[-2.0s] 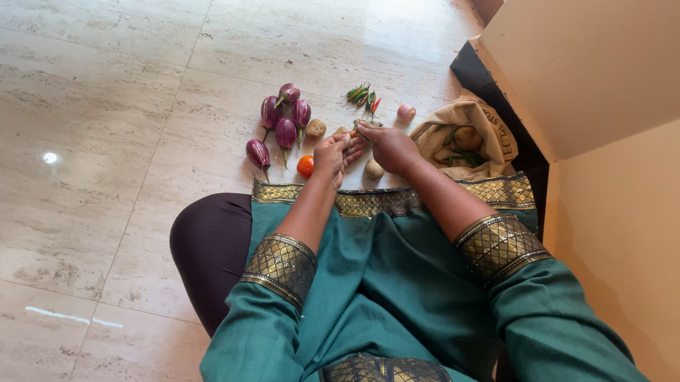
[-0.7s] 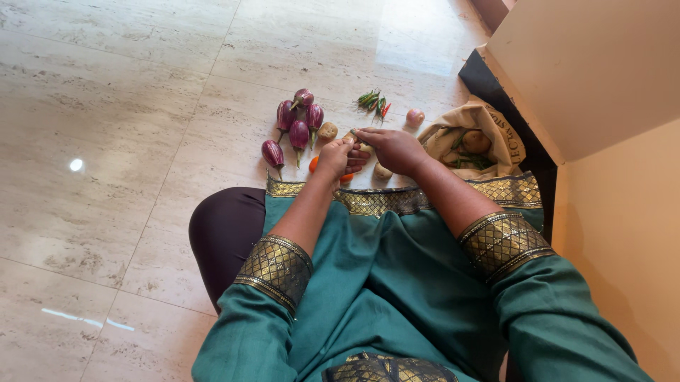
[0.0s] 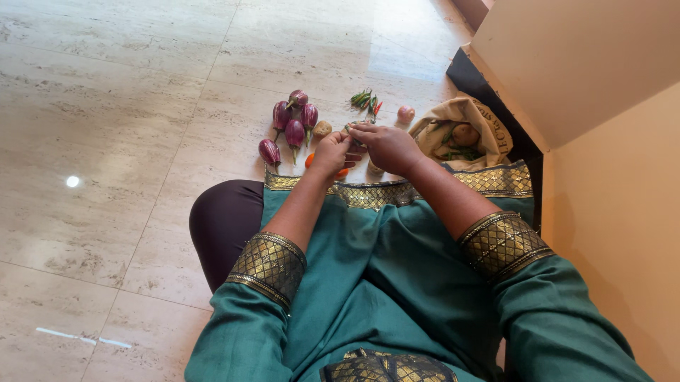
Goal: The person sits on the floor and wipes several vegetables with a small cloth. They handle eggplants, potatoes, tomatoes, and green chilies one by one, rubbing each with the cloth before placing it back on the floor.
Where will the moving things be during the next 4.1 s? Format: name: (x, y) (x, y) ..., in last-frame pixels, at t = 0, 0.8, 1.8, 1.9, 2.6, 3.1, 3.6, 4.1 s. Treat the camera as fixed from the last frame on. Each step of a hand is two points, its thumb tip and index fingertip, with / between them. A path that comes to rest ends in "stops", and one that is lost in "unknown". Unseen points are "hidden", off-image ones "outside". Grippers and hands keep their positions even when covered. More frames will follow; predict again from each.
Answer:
small checkered cloth: (354, 128) (363, 124) (360, 109) (357, 109) (358, 105) (364, 102) (361, 104) (353, 105)
small orange chili: hidden (357, 130) hidden hidden hidden (354, 94) (352, 91) (345, 91)
left hand: (350, 135)/(354, 142) (359, 135)/(361, 139) (356, 122)/(359, 124) (355, 123)/(358, 123) (354, 119)/(354, 119) (351, 117)/(350, 117) (346, 114)/(347, 111) (347, 117)/(344, 111)
right hand: (369, 145)/(349, 129) (379, 133)/(362, 127) (375, 119)/(358, 104) (374, 122)/(355, 105) (377, 119)/(357, 100) (382, 116)/(362, 97) (376, 114)/(358, 99) (369, 118)/(350, 99)

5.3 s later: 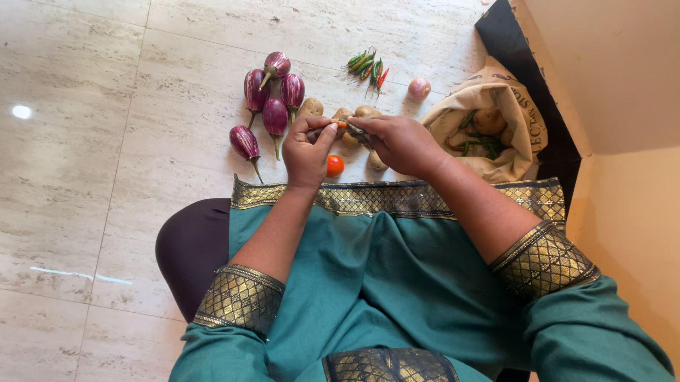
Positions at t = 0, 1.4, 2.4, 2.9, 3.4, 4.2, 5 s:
small checkered cloth: (359, 132) (402, 81) (413, 65) (415, 62) (416, 66) (400, 94) (339, 110)
small orange chili: (339, 124) (344, 66) stops
dark reddish chili: hidden hidden hidden hidden (441, 147) (390, 101) (337, 108)
left hand: (333, 127)/(329, 122) (340, 72)/(333, 77) (397, 106)/(394, 102) (440, 165)/(443, 160) (439, 143)/(431, 143) (371, 101)/(374, 106) (329, 108)/(330, 99)
right hand: (369, 137)/(348, 118) (411, 75)/(401, 61) (424, 57)/(415, 42) (426, 55)/(417, 39) (428, 57)/(418, 41) (402, 96)/(391, 83) (355, 128)/(338, 104)

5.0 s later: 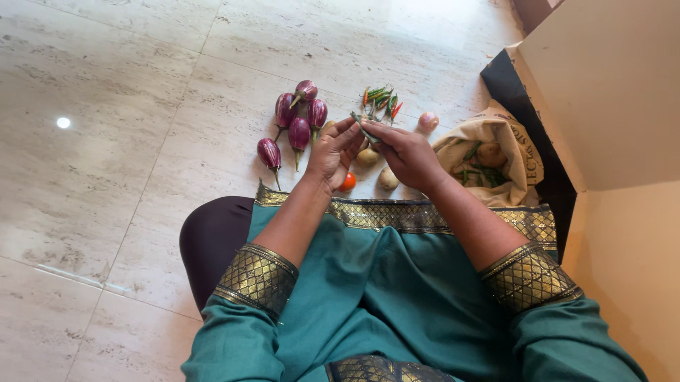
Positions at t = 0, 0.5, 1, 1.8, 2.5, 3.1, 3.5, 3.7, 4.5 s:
small checkered cloth: (364, 128) (375, 118) (381, 115) (379, 118) (380, 117) (381, 117) (383, 127) (382, 125) (381, 120)
dark reddish chili: (360, 128) (370, 134) (377, 136) (370, 133) (368, 130) (367, 129) (371, 133) (372, 134) (370, 138)
left hand: (353, 127)/(354, 120) (364, 142)/(368, 129) (367, 144)/(374, 133) (362, 139)/(368, 132) (356, 138)/(363, 132) (355, 136)/(362, 131) (360, 142)/(365, 138) (366, 144)/(368, 140) (361, 140)/(371, 146)
right hand: (377, 146)/(364, 123) (392, 139)/(373, 118) (396, 135)/(380, 113) (395, 140)/(376, 115) (397, 139)/(378, 113) (391, 130)/(378, 113) (394, 128)/(383, 113) (393, 132)/(381, 115) (398, 143)/(377, 120)

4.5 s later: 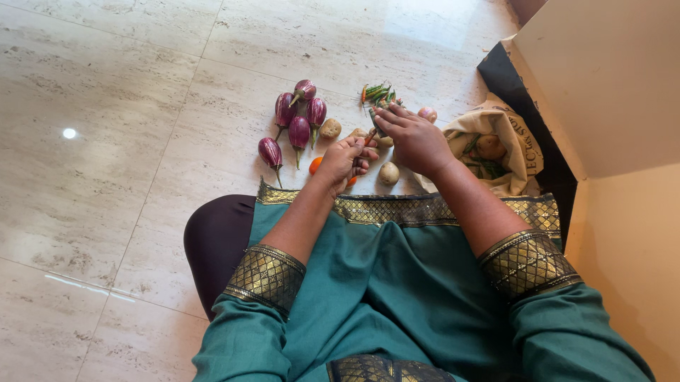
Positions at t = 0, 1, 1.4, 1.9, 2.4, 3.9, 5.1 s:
small checkered cloth: (379, 118) (362, 131) (374, 130) (362, 131) (364, 130) (371, 126) (368, 122)
dark reddish chili: (370, 137) (356, 143) (363, 135) (357, 137) (359, 137) stops
right hand: (398, 141)/(376, 118) (383, 146)/(360, 127) (387, 136)/(371, 121) (382, 146)/(361, 127) (383, 145)/(364, 126) stops

